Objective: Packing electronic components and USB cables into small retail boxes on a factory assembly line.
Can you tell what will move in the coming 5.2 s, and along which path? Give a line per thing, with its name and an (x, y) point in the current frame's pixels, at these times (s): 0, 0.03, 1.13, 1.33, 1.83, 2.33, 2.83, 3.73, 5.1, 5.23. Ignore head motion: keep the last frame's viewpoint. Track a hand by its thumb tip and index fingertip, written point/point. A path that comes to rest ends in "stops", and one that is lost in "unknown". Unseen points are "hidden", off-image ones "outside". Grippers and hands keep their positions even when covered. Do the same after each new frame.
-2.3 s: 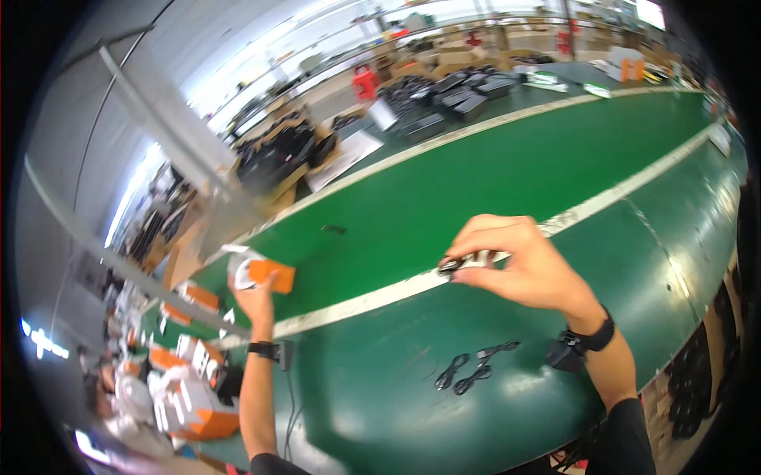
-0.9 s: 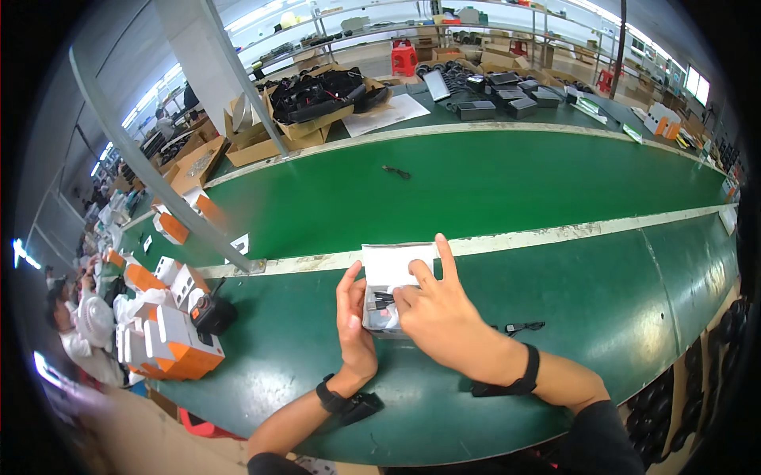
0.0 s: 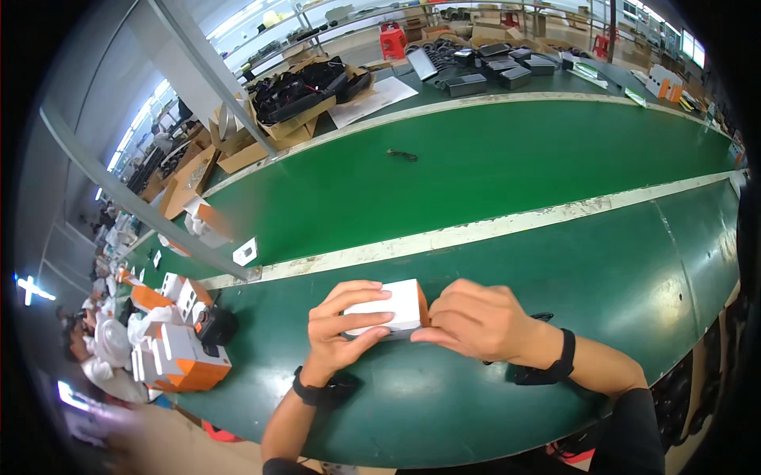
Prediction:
white and orange retail box: (390, 309) (389, 307) (532, 148) (561, 136) stops
white and orange retail box: (204, 217) (204, 217) (204, 217) (204, 217) (204, 217) (204, 217) (204, 217) (204, 217) (368, 271) (379, 281)
coiled black USB cable: (402, 154) (402, 154) (402, 154) (402, 154) (402, 154) (443, 182) (477, 271) (469, 281) (472, 261) (358, 366)
small white printed leaflet: (245, 252) (245, 252) (271, 238) (257, 241) (264, 226) (317, 230) (340, 385) hidden hidden hidden
left hand: (391, 337)/(390, 313) (392, 333)/(392, 311) (288, 242)/(246, 236) (282, 243)/(252, 243) (278, 228)/(259, 229) (326, 241)/(323, 234) (361, 377)/(355, 349) (283, 446)/(277, 457) (400, 301)/(319, 251) (403, 310)/(335, 247)
right hand: (433, 333)/(432, 317) (429, 331)/(430, 312) (535, 173)/(544, 138) (513, 168)/(516, 130) (440, 180)/(436, 156) (474, 188)/(473, 179) (505, 243)/(504, 237) (519, 228)/(516, 228) (498, 267)/(494, 247) (483, 314)/(476, 295)

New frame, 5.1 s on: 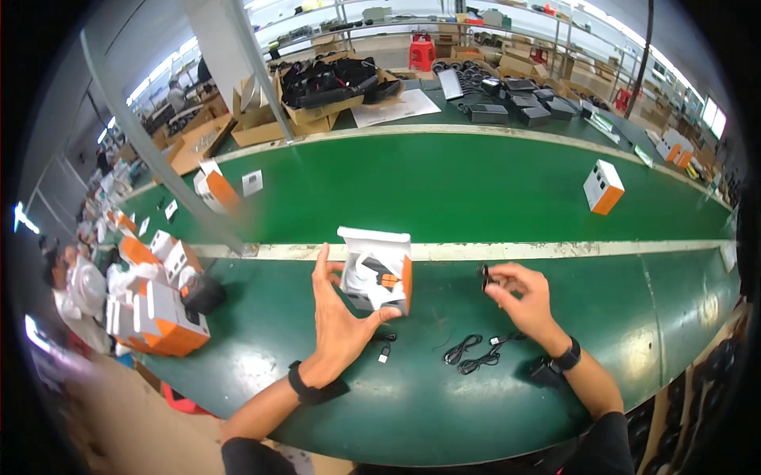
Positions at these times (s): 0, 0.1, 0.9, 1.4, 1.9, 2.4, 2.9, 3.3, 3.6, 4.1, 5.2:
white and orange retail box: (377, 273) (380, 285) (376, 275) (401, 279) (403, 273) (468, 216) (578, 188) stops
white and orange retail box: (215, 188) (215, 188) (215, 188) (215, 188) (215, 188) (246, 185) (248, 181) (374, 258) (405, 269) (415, 280) (434, 294)
coiled black USB cable: (487, 279) (471, 328) (395, 272) hidden hidden hidden hidden hidden hidden hidden hidden
coiled black USB cable: (461, 349) (461, 349) (461, 349) (461, 349) (461, 349) (461, 349) (461, 349) (461, 349) (457, 334) (433, 280) hidden
left hand: (396, 306)/(331, 245) (397, 315)/(347, 245) (384, 277)/(373, 244) (389, 304)/(388, 283) (388, 303)/(396, 290) (286, 203)/(245, 183) (261, 194)/(232, 186) (390, 294)/(343, 247) (401, 294)/(368, 232) (421, 289)/(404, 260) (427, 314)/(429, 278)
right hand: (489, 291)/(489, 273) (473, 329)/(472, 311) (412, 293)/(406, 268) (411, 321)/(419, 302) (415, 308)/(417, 289) (474, 237)/(486, 212) (491, 276)/(484, 260) (457, 341)/(456, 341) (474, 332)/(467, 320) (438, 289)/(445, 275) (466, 329)/(461, 309)

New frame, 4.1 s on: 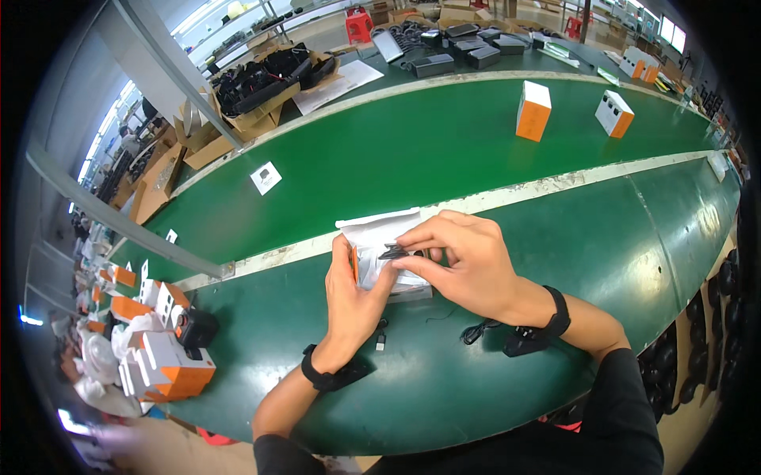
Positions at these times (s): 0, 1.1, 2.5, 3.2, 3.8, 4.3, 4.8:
white and orange retail box: (383, 255) (404, 266) (450, 177) (554, 114) stops
coiled black USB cable: (505, 294) (505, 294) (505, 294) (505, 294) (505, 294) (505, 294) (484, 299)
coiled black USB cable: hidden (293, 163) (293, 163) hidden hidden hidden (314, 341)
small white printed leaflet: (265, 178) (265, 178) (265, 178) (328, 168) outside hidden hidden
left hand: (395, 262)/(370, 236) (406, 288)/(399, 249) (325, 192)/(308, 175) (316, 172)/(305, 168) outside (291, 465)/(292, 460) (317, 350)/(314, 333)
right hand: (407, 260)/(410, 243) (453, 294)/(442, 274) (473, 194)/(479, 154) (489, 156)/(495, 137) (459, 198)/(457, 187) (478, 278)/(468, 258) (493, 325)/(483, 309)

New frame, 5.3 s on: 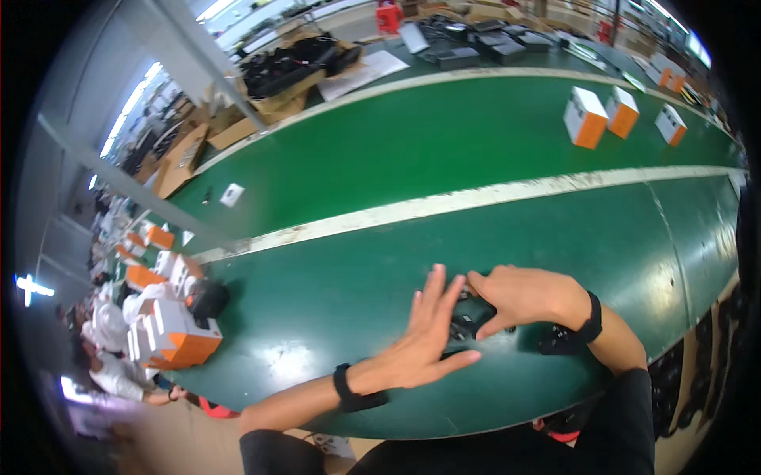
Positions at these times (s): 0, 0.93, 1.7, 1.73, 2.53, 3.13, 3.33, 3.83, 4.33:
coiled black USB cable: (467, 293) (436, 295) stops
coiled black USB cable: (459, 327) (442, 323) stops
small white printed leaflet: (232, 195) (246, 192) (175, 208) (197, 203) (203, 217) (220, 213) (210, 218) (223, 197) (206, 285)
small white printed leaflet: (187, 237) (187, 237) (187, 237) (187, 237) hidden hidden hidden (232, 202) (230, 279)
left hand: (474, 355)/(456, 278) (254, 194)/(229, 206) (209, 191)/(210, 207) (206, 196)/(208, 214) (211, 211)/(198, 226) (228, 207)/(209, 222) (221, 211)/(206, 220) (235, 204)/(220, 206) (243, 293)/(223, 271)
right hand: (487, 336)/(491, 291) (481, 219)/(488, 237) (489, 227)/(494, 240) (490, 228)/(494, 241) (487, 228)/(491, 239) (489, 227)/(491, 238) (488, 224)/(489, 235) (487, 221)/(488, 233) (489, 219)/(485, 228)

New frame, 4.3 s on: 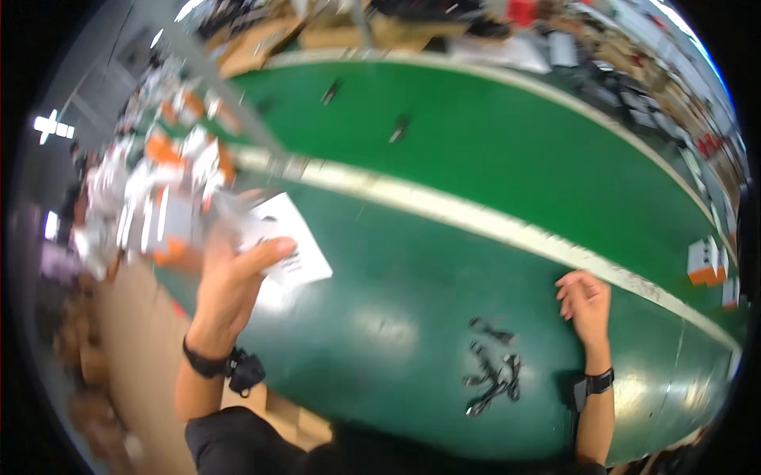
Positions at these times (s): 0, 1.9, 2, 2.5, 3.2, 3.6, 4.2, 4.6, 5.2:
coiled black USB cable: (400, 128) (456, 128) (459, 134) (519, 298) (528, 317) (527, 318) (534, 333) (562, 336) (574, 310)
left hand: (287, 242)/(267, 195) (464, 134)/(444, 125) (462, 141)/(449, 135) (520, 292)/(532, 255) (430, 211)/(455, 215) (431, 218)/(454, 220) (433, 223)/(456, 224) stops
right hand: (572, 280)/(563, 285) (565, 284)/(559, 289) (563, 283)/(556, 288) (540, 330)/(573, 268) (520, 338)/(524, 308) (518, 353)/(521, 337) (521, 350)/(531, 349) (555, 329)/(565, 327) (573, 308)/(583, 298)

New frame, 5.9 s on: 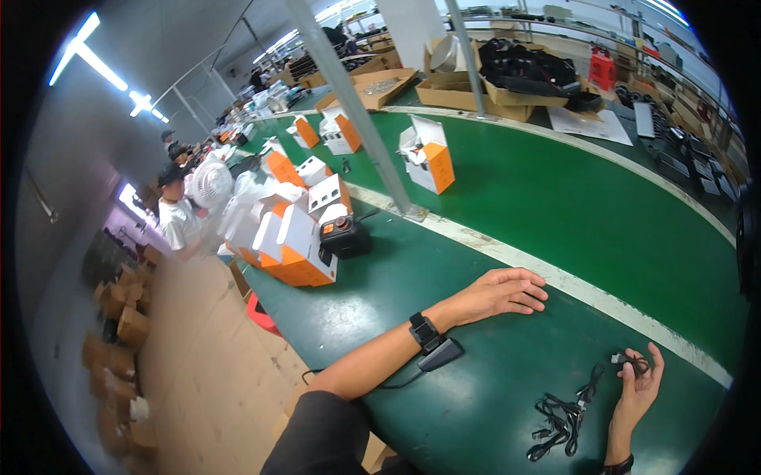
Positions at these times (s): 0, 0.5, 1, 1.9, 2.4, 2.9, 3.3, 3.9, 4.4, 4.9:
white and orange retail box: (426, 158) (441, 156) (527, 221) (573, 339) (596, 340) (592, 352) (586, 345) (602, 358) (648, 368) (657, 372)
coiled black USB cable: (631, 363) (625, 352) (629, 359) (570, 317) (586, 331) (589, 366) (579, 371) (571, 338) hidden hidden
left hand: (528, 282)/(545, 283) (461, 185)/(405, 158) (523, 249)/(461, 181) (550, 337)/(541, 270) (552, 345)/(546, 287) (552, 341)/(544, 304) (563, 352)/(557, 310) (565, 350)/(566, 311) (566, 329)/(562, 312) (556, 326)/(558, 288)
right hand: (630, 365)/(645, 347) (624, 357)/(628, 346) (626, 359)/(630, 354) (576, 311)/(576, 304) (600, 320)/(597, 313) (599, 367)/(601, 360) (596, 381)/(601, 375) (581, 356)/(605, 329) (570, 368)/(591, 344) (567, 371)/(584, 348)

